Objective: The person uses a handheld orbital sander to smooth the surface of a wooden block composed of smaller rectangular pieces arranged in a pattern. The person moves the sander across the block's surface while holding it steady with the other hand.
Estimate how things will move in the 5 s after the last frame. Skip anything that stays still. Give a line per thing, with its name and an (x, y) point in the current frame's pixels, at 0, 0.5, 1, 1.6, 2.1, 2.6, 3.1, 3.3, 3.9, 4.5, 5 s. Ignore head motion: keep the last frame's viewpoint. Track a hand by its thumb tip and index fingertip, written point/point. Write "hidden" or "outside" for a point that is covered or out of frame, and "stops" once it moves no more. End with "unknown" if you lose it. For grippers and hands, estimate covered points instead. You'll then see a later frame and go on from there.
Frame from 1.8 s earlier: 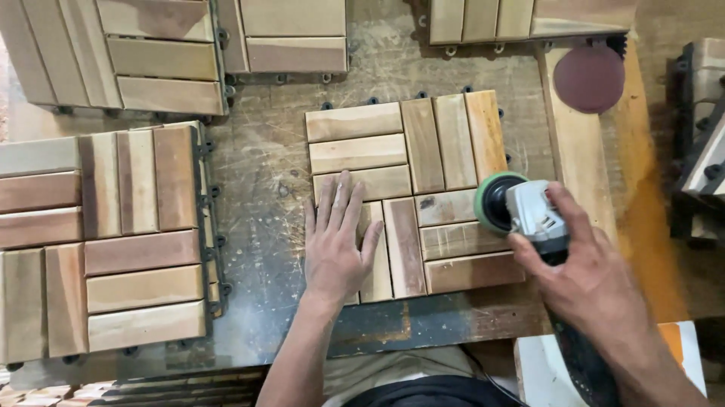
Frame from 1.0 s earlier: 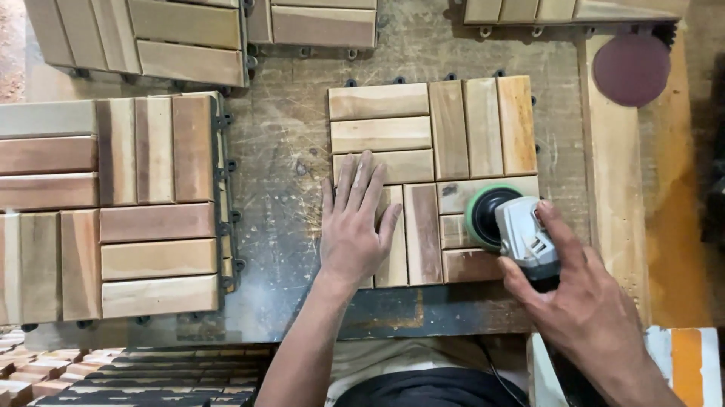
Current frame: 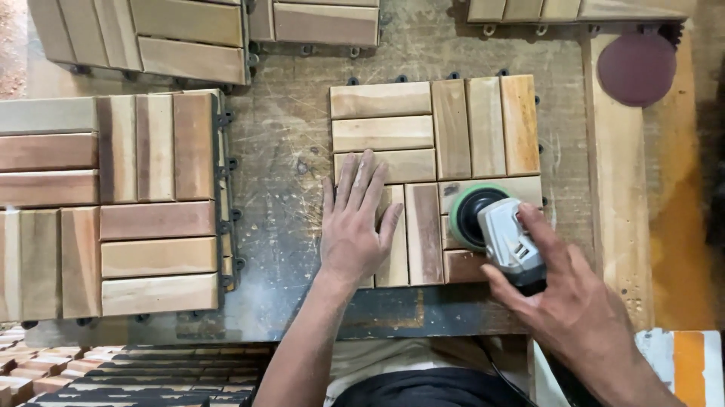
handheld orbital sander with green pad: (518, 251) (526, 235) (519, 230) (526, 225) (534, 246) (586, 256) (583, 212) (567, 211) (493, 218) (457, 273) (434, 219)
left hand: (400, 205)/(384, 162) (398, 207)/(384, 163) (400, 205)/(386, 163) (400, 205)/(387, 163) (399, 206)/(385, 162) (401, 206)/(387, 164) (399, 207)/(385, 165) (401, 206)/(387, 165) (397, 206)/(385, 169) (374, 205)/(351, 164) (334, 203)/(328, 163)
right hand: (491, 287)/(529, 203) (496, 268)/(543, 188) (492, 260)/(534, 181) (499, 256)/(545, 175) (509, 282)/(546, 195) (554, 281)/(594, 207) (552, 228)/(594, 168) (534, 230)/(580, 161) (470, 249)/(496, 165) (448, 316)/(442, 227) (423, 256)/(426, 171)

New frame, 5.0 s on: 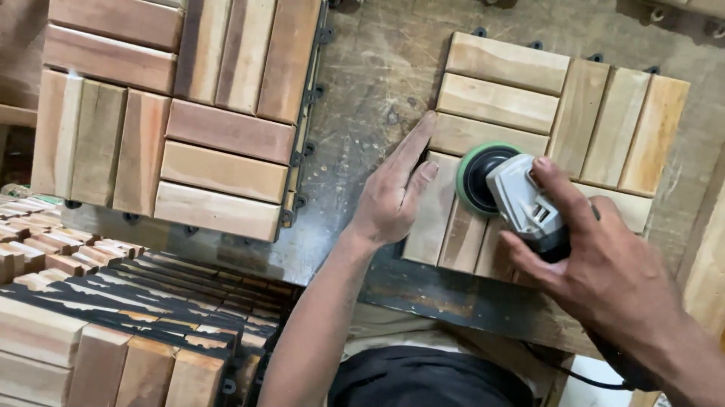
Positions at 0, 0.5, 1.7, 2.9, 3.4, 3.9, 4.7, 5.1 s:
handheld orbital sander with green pad: (535, 214) (544, 160) (513, 207) (501, 218) (540, 147) (528, 168) (541, 180) (535, 202)
left hand: (430, 166)/(433, 120) (422, 165)/(430, 118) (412, 173)/(430, 117) (391, 171)/(418, 112) (401, 170)/(423, 115) (390, 158)/(416, 111) (390, 150)/(412, 109) (390, 150)/(411, 111)
right hand: (509, 250)/(540, 159) (512, 191)/(547, 106) (488, 248)/(511, 155) (477, 258)/(499, 164) (508, 187)/(551, 97) (497, 203)/(520, 109) (508, 208)/(533, 120) (504, 231)/(522, 142)

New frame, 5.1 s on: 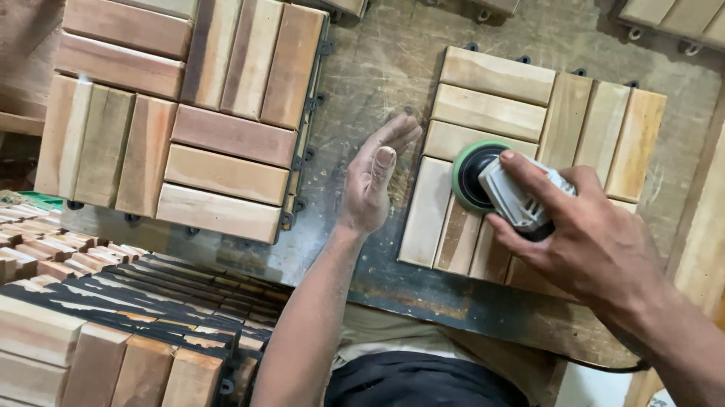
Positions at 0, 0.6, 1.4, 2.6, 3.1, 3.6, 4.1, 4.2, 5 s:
handheld orbital sander with green pad: (524, 203) (517, 194) (511, 206) (502, 252) (501, 264) (528, 260) (500, 266) (500, 218) (513, 164)
right hand: (496, 232)/(511, 148) (487, 229)/(503, 142) (482, 237)/(492, 153) (475, 288)/(486, 208) (477, 295)/(475, 213) (499, 292)/(510, 218) (472, 299)/(466, 220) (474, 251)/(482, 171) (480, 190)/(493, 110)

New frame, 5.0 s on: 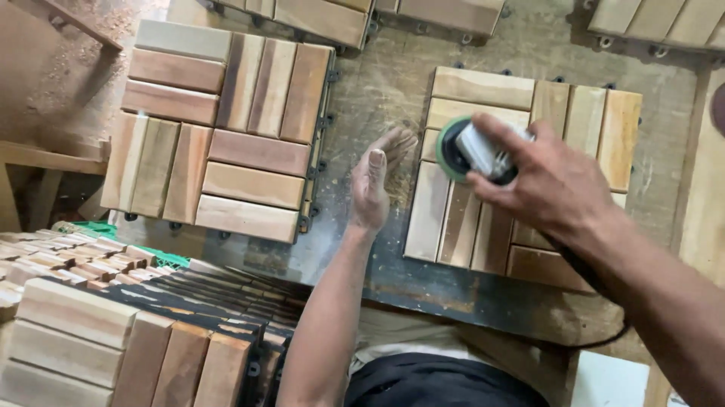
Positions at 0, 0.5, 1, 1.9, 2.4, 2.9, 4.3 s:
handheld orbital sander with green pad: (495, 157) (546, 166) (574, 202) (632, 254) (607, 226) (582, 249) (516, 313)
left hand: (375, 155)/(401, 129) (415, 170)/(421, 132) (447, 181)/(440, 138) (503, 207)/(488, 141) (505, 208)/(491, 142) (502, 200)/(491, 142) (488, 182)/(486, 147)
right hand: (469, 182)/(474, 114) (518, 187)/(529, 120) (545, 222)/(558, 158) (594, 261)/(631, 206) (570, 240)/(600, 179) (542, 267)/(573, 198) (482, 325)/(507, 272)

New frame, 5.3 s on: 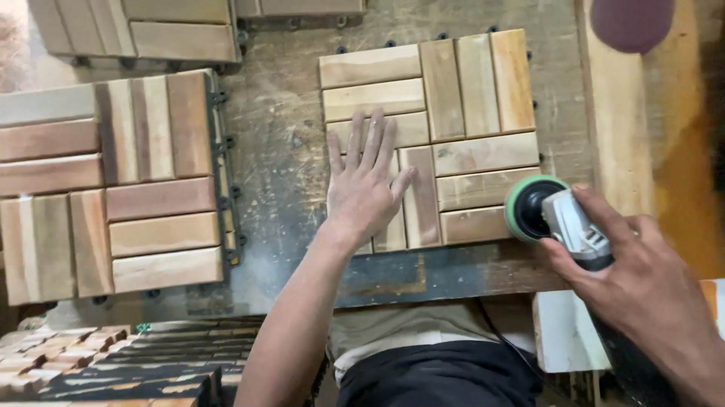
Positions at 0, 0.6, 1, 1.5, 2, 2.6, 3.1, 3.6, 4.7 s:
handheld orbital sander with green pad: (582, 235) (535, 122) (500, 87) (469, 31) (500, 23) (557, 83) (527, 61) (509, 121) (503, 28)
left hand: (414, 170)/(393, 119) (424, 156)/(392, 106) (425, 155)/(390, 105) (424, 154)/(392, 104) (426, 154)/(391, 104) (424, 153)/(391, 104) (424, 153)/(392, 103) (425, 153)/(392, 101) (424, 149)/(383, 103)
right hand: (547, 254)/(579, 186) (500, 136)/(529, 76) (470, 105)/(493, 42) (432, 44)/outside (463, 40)/outside (521, 99)/(544, 47) (496, 80)/(520, 19) (484, 148)/(490, 78) (471, 50)/outside

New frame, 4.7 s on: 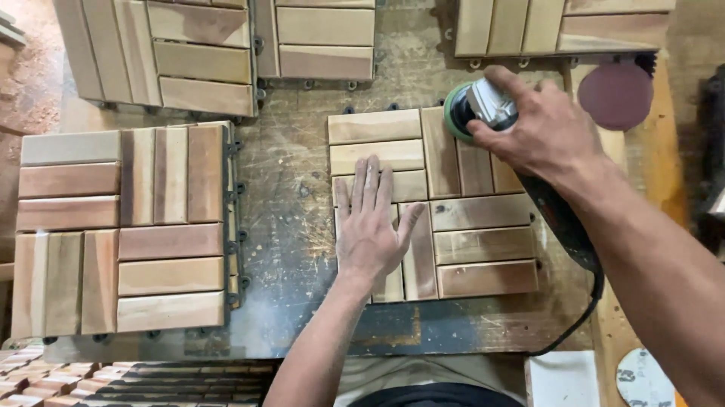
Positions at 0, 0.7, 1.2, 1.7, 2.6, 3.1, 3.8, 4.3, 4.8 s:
handheld orbital sander with green pad: (497, 109) (542, 118) (538, 97) (539, 87) (488, 92) (478, 88) (429, 98) (387, 109) (364, 114)
left hand: (422, 209)/(386, 163) (424, 210)/(389, 163) (423, 208)/(389, 163) (424, 208)/(389, 162) (426, 209)/(389, 162) (423, 207)/(390, 162) (420, 202)/(368, 158) (389, 200)/(341, 163) (368, 211)/(322, 166)
right hand: (468, 126)/(485, 72) (510, 136)/(532, 78) (509, 110)/(534, 55) (509, 101)/(532, 52) (457, 101)/(483, 54) (450, 85)/(470, 55) (399, 101)/(420, 70) (358, 114)/(377, 77) (333, 122)/(353, 86)

